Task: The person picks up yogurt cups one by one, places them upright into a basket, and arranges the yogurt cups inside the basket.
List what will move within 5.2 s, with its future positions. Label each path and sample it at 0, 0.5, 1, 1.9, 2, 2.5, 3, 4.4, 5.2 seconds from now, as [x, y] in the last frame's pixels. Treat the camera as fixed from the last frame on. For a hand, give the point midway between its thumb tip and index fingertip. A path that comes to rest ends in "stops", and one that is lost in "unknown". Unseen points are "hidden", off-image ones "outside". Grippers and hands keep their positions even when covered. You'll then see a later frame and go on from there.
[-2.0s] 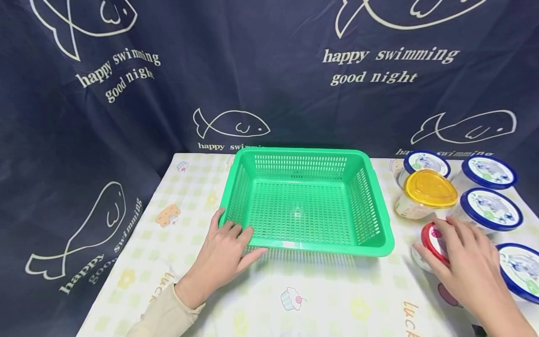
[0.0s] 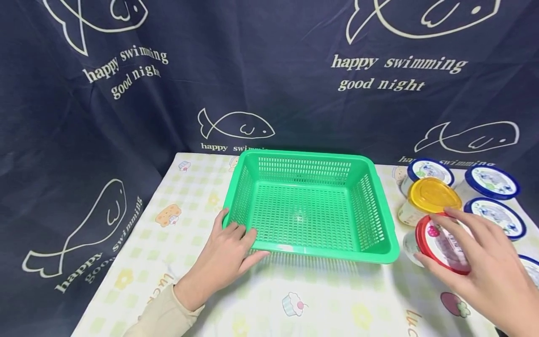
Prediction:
yogurt cup with red lid: [437, 244] [436, 222] [415, 197] [377, 173] [376, 172] [364, 171] [347, 177] [336, 186] [342, 187]
right hand: [429, 244] [435, 221] [411, 195] [378, 174] [376, 172] [364, 170] [347, 177] [334, 185] [363, 184]

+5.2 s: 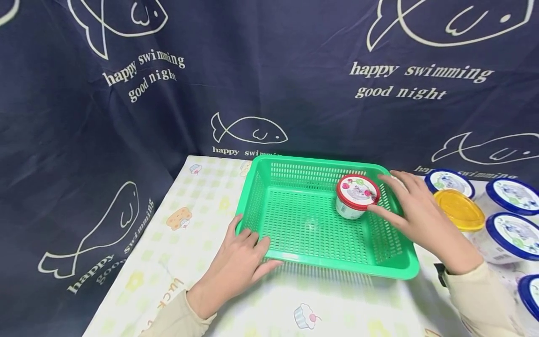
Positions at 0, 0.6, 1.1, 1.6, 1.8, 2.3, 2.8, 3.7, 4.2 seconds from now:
yogurt cup with yellow lid: [456, 213] [456, 213] [456, 213] [456, 213] [456, 213] [447, 213] [448, 214] [469, 196] [482, 200]
right hand: [380, 195] [438, 183] [445, 187] [441, 193] [439, 195] [436, 202] [435, 203] [451, 188] [453, 188]

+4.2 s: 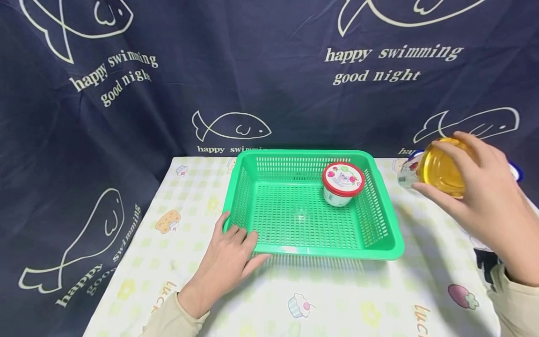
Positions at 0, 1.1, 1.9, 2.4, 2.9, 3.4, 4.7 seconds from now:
yogurt cup with yellow lid: [440, 169] [377, 198] [360, 212] [353, 213] [349, 213] [351, 213] [354, 215]
right hand: [430, 166] [369, 202] [350, 216] [343, 217] [338, 216] [344, 212] [449, 188]

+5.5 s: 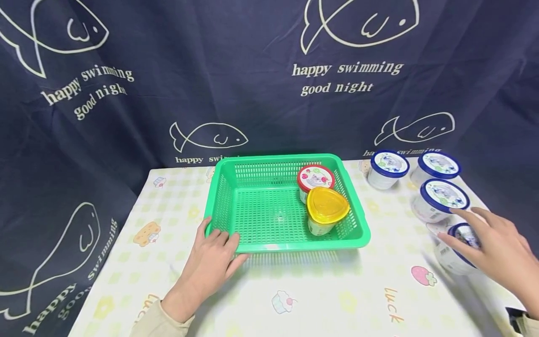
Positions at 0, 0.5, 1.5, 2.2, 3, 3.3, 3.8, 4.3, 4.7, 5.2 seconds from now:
yogurt cup with blue lid: [461, 247] [461, 247] [454, 240] [432, 214] [396, 182] [381, 170] [354, 159] [332, 158] [309, 161] [285, 168]
right hand: [454, 224] [453, 231] [448, 225] [424, 206] [390, 177] [379, 164] [352, 155] [328, 157] [305, 162] [281, 167]

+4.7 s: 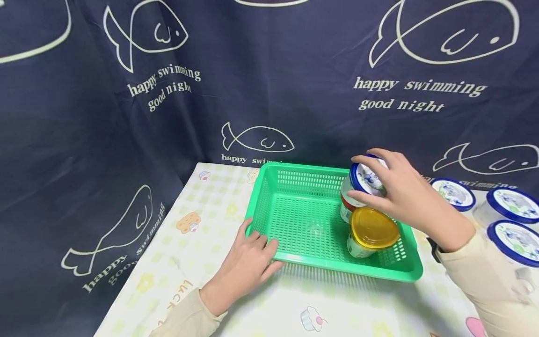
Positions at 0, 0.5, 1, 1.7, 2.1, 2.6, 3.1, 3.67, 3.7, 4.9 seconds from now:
yogurt cup with blue lid: [365, 181] [339, 184] [327, 187] [321, 191] [322, 192] [322, 200] stops
right hand: [358, 180] [331, 181] [318, 182] [311, 191] [312, 193] [313, 201] [308, 201] [315, 196] [316, 196] [369, 193]

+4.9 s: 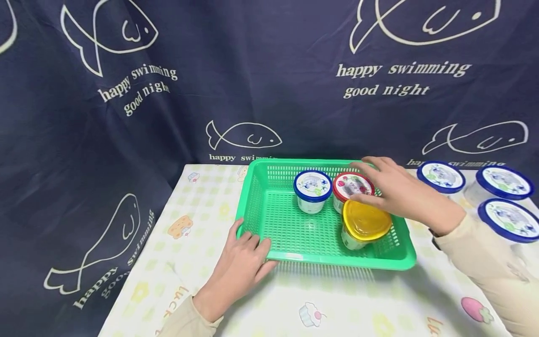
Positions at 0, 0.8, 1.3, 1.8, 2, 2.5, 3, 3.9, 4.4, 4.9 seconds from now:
yogurt cup with blue lid: [506, 224] [506, 224] [506, 224] [506, 224] [506, 224] [506, 224] [498, 221] [499, 221] [500, 210] [485, 201]
right hand: [358, 183] [430, 186] [482, 189] [521, 189] [524, 193] [508, 203] [496, 207] [496, 205] [494, 197] [474, 191]

